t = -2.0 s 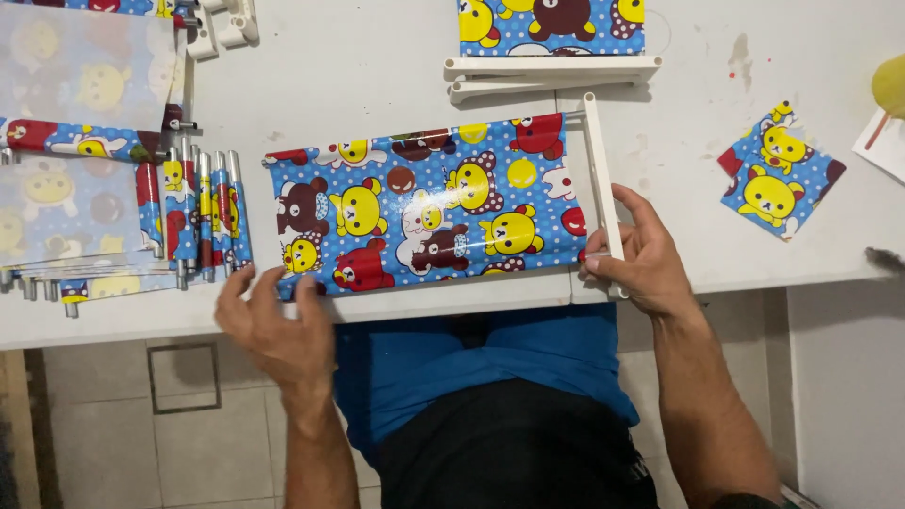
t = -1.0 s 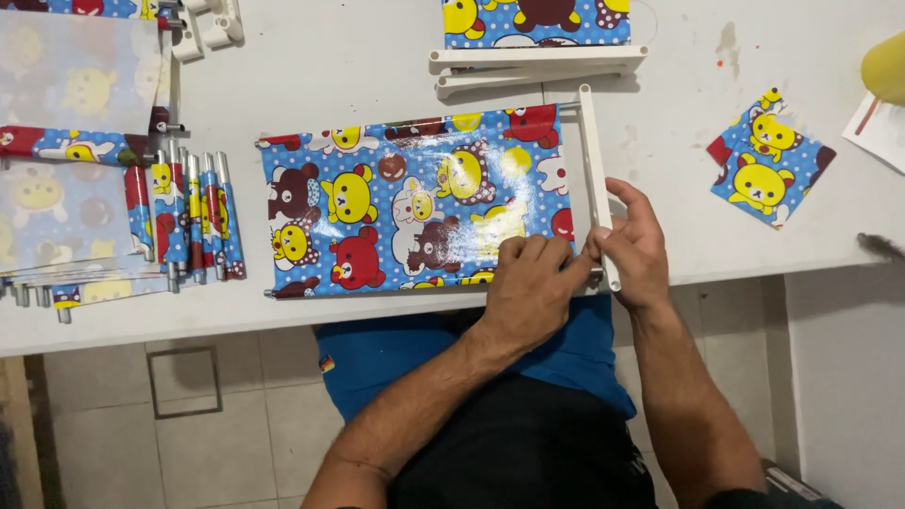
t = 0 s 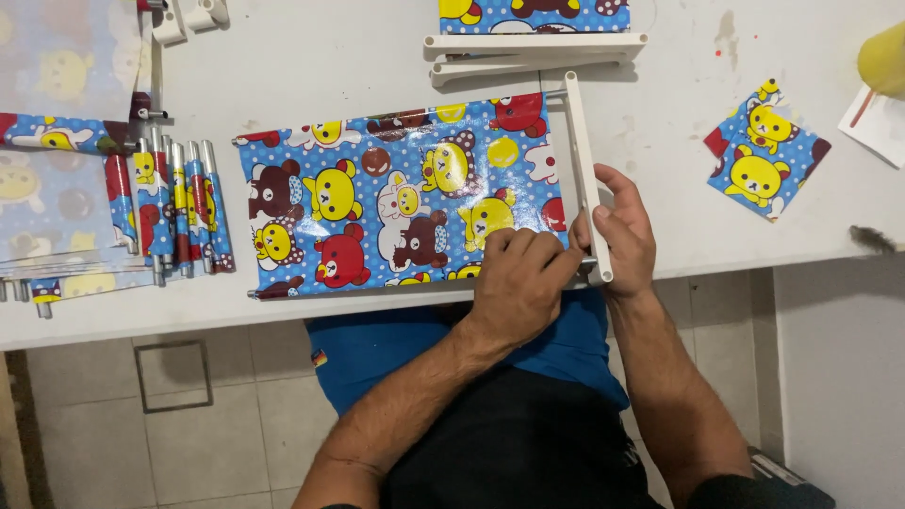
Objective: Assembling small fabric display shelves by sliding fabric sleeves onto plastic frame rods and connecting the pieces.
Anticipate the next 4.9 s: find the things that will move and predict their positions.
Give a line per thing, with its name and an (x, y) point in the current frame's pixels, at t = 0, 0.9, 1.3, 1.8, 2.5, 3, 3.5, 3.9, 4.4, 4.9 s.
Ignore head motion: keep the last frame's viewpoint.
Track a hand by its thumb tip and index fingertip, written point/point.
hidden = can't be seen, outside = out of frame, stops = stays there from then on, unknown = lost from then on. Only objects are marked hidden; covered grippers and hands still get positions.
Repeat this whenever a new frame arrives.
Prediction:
blue bear-print fabric panel with rods: (403, 198) (401, 195) (401, 195) (405, 215) (482, 73) (536, 67) (599, 129) (487, 196) (484, 184) (484, 184)
white plastic side bracket: (587, 175) (587, 174) (580, 177) (574, 193) (423, 270) (443, 253) (356, 308) (299, 237) (281, 207) (281, 207)
left hand: (566, 258)/(573, 260) (577, 260)/(574, 258) (578, 258)/(571, 260) (542, 352)/(539, 314) (363, 206)/(379, 196) (394, 215)/(404, 213) (366, 137)/(372, 90) (384, 123)/(375, 108) (251, 82)/(230, 53) (222, 31)/(222, 35)
right hand: (598, 206)/(598, 166) (599, 206)/(600, 170) (592, 212)/(594, 175) (575, 236)/(586, 187) (587, 203)/(654, 112) (551, 168)/(565, 160) (538, 266)/(534, 277) (477, 321)/(453, 304) (695, 179)/(691, 187) (674, 190)/(676, 190)

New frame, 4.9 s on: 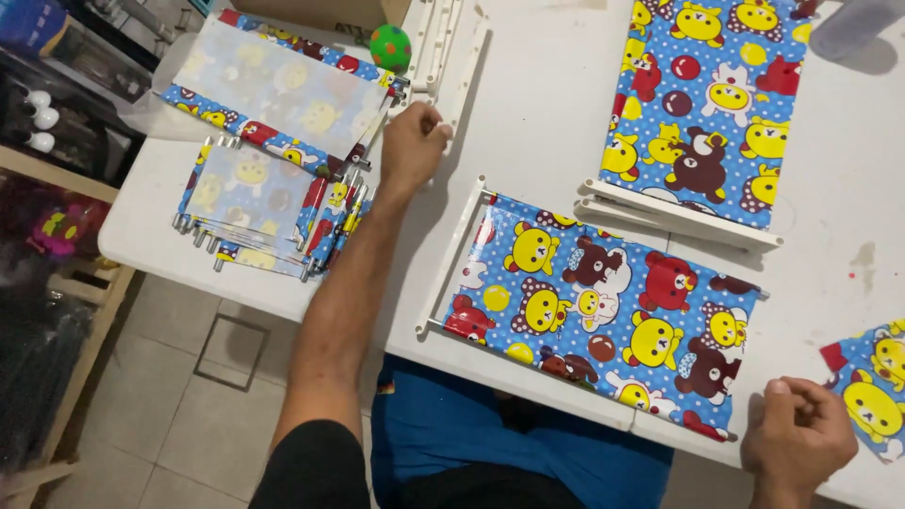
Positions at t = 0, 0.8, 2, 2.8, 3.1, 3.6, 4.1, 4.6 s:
blue bear-print fabric panel with rods: (597, 304) (597, 304) (566, 308) (564, 310) (559, 311) (554, 309) (565, 311) (557, 296)
white plastic side bracket: (461, 92) (828, 409) (765, 391) (762, 392) (748, 379) (744, 380) (749, 380) (737, 357)
left hand: (446, 127)/(444, 130) (699, 332)/(709, 311) (720, 276)/(699, 282) (715, 275)/(699, 284) (711, 274)/(695, 282) (712, 278)/(696, 280) (699, 274)/(692, 278) (681, 418)/(687, 413)
right hand: (781, 381)/(782, 382) (865, 394)/(821, 351) (765, 338)/(782, 295) (765, 338)/(777, 295) (749, 336)/(781, 292) (748, 340)/(777, 295) (739, 330)/(770, 282) (718, 332)/(761, 294)

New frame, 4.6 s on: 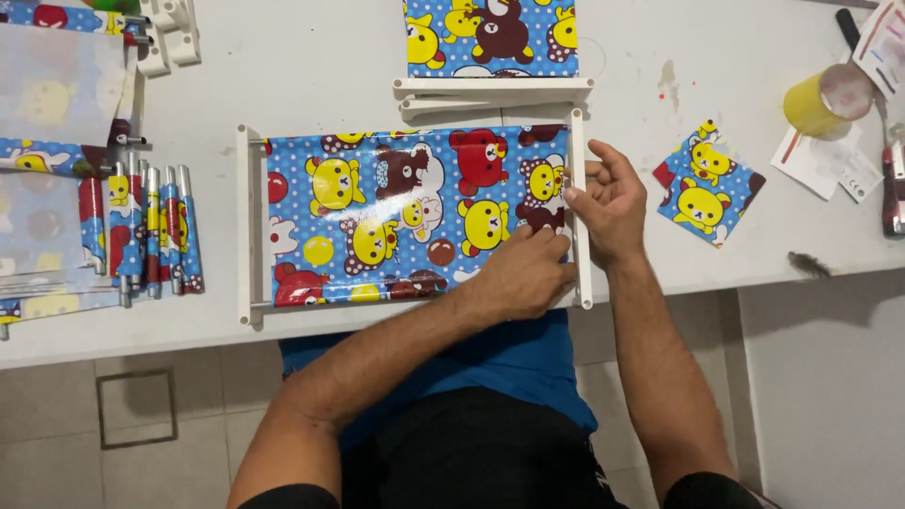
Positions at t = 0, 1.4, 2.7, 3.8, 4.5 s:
blue bear-print fabric panel with rods: (417, 215) (403, 212) (377, 221) (365, 252) (374, 252)
white plastic side bracket: (246, 226) (230, 223) (195, 270) (204, 332) (229, 332)
white plastic side bracket: (580, 208) (575, 212) (547, 188) (533, 190) (530, 189)
left hand: (562, 282)/(567, 276) (548, 284)/(552, 286) (551, 269)/(539, 266) (549, 274)/(538, 270) (554, 275)/(543, 273)
right hand: (563, 192)/(590, 142) (568, 286)/(587, 243) (566, 279)/(577, 259) stops

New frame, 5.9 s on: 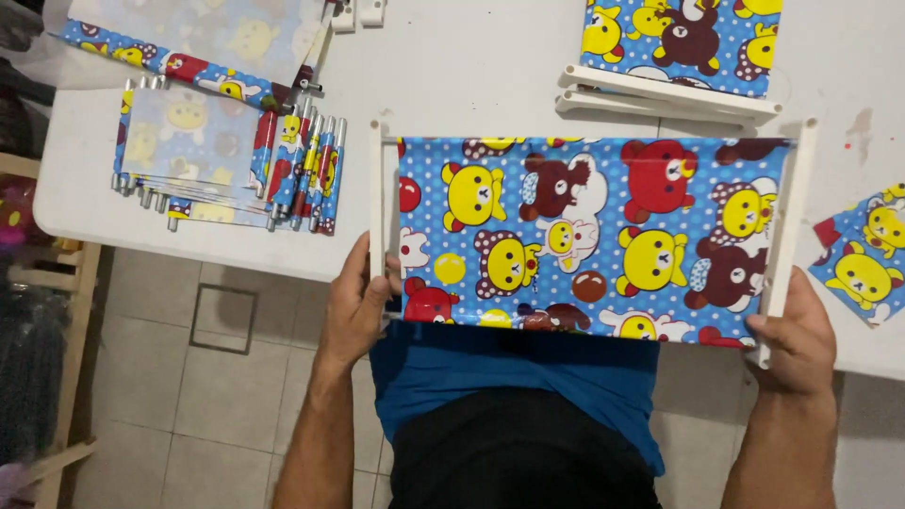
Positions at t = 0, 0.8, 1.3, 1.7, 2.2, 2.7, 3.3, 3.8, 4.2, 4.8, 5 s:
blue bear-print fabric panel with rods: (577, 238) (583, 232) (615, 250) (606, 291) (601, 294) (596, 365) (574, 375) (575, 374) (581, 327) (576, 328) (585, 316)
white plastic side bracket: (378, 223) (366, 219) (375, 215) (371, 264) (355, 253) (340, 303) (372, 348) (385, 353) (373, 264) stops
white plastic side bracket: (788, 243) (805, 239) (867, 275) (866, 293) (887, 316) (869, 429) (793, 407) (783, 409) (799, 392) (796, 382) (834, 354)
left hand: (385, 283)/(385, 235) (368, 237)/(398, 201) (391, 290)/(416, 272) (401, 336)/(431, 307) (398, 324)/(413, 261) (311, 288)/(316, 211) (348, 301)/(395, 295) (385, 304)/(417, 283) (390, 270)/(415, 226) (409, 272)/(414, 272) (408, 266)/(416, 262)
right hand: (752, 318)/(753, 252) (813, 288)/(785, 232) (785, 324)/(786, 284) (846, 360)/(823, 265) (821, 358)/(819, 296) outside/(869, 327) (856, 371)/(835, 350) (830, 358)/(821, 349) (897, 318)/(871, 308) (874, 311)/(850, 285) (851, 322)/(838, 260)

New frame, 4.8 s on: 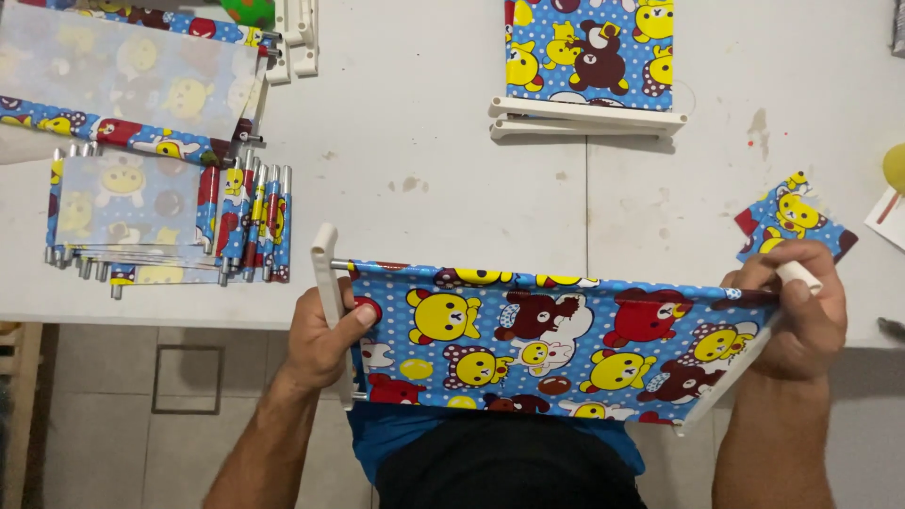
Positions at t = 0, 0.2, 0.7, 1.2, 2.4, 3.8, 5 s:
blue bear-print fabric panel with rods: (537, 344) (544, 330) (534, 335) (543, 328) (551, 264) (523, 303) (511, 244)
white plastic side bracket: (334, 314) (335, 315) (337, 325) (341, 324) (315, 253) (327, 313) (338, 225)
white plastic side bracket: (735, 365) (762, 334) (755, 329) (773, 312) (790, 275) (753, 288) (728, 251)
left hand: (370, 311)/(375, 310) (367, 306)/(376, 300) (360, 297)/(348, 300) (352, 297)/(333, 303) (376, 326)/(369, 282) (326, 279)/(315, 284) (378, 263)/(371, 248)
right hand: (792, 289)/(770, 268) (775, 302)/(757, 246) (731, 325)/(741, 258) (738, 324)/(742, 265) (731, 309)/(734, 249) (699, 321)/(701, 268) (727, 271)/(698, 244)

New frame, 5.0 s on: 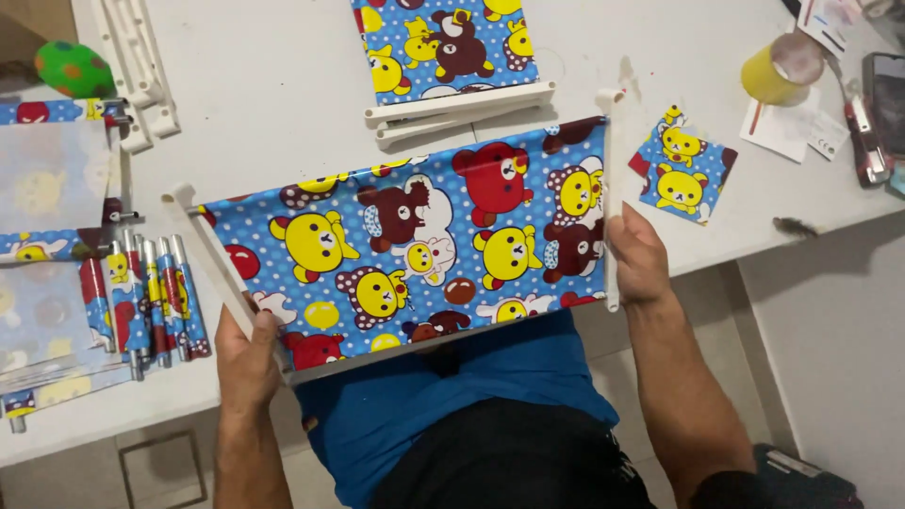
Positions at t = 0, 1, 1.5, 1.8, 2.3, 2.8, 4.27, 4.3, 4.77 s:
blue bear-print fabric panel with rods: (417, 247) (409, 257) (416, 275) (419, 268) (444, 136) outside outside stops
white plastic side bracket: (226, 280) (229, 341) (293, 333) (322, 330) (361, 325) (454, 147) (455, 102) stops
white plastic side bracket: (612, 201) (611, 196) (615, 197) (624, 189) outside hidden hidden hidden hidden
right hand: (623, 217)/(595, 198) (576, 271)/(568, 245) (582, 259)/(574, 243) (580, 251)/(572, 229) (555, 291)/(523, 236) (525, 84)/(517, 62) (541, 255)/(554, 246) (540, 254)/(554, 246) (543, 258)/(560, 253)

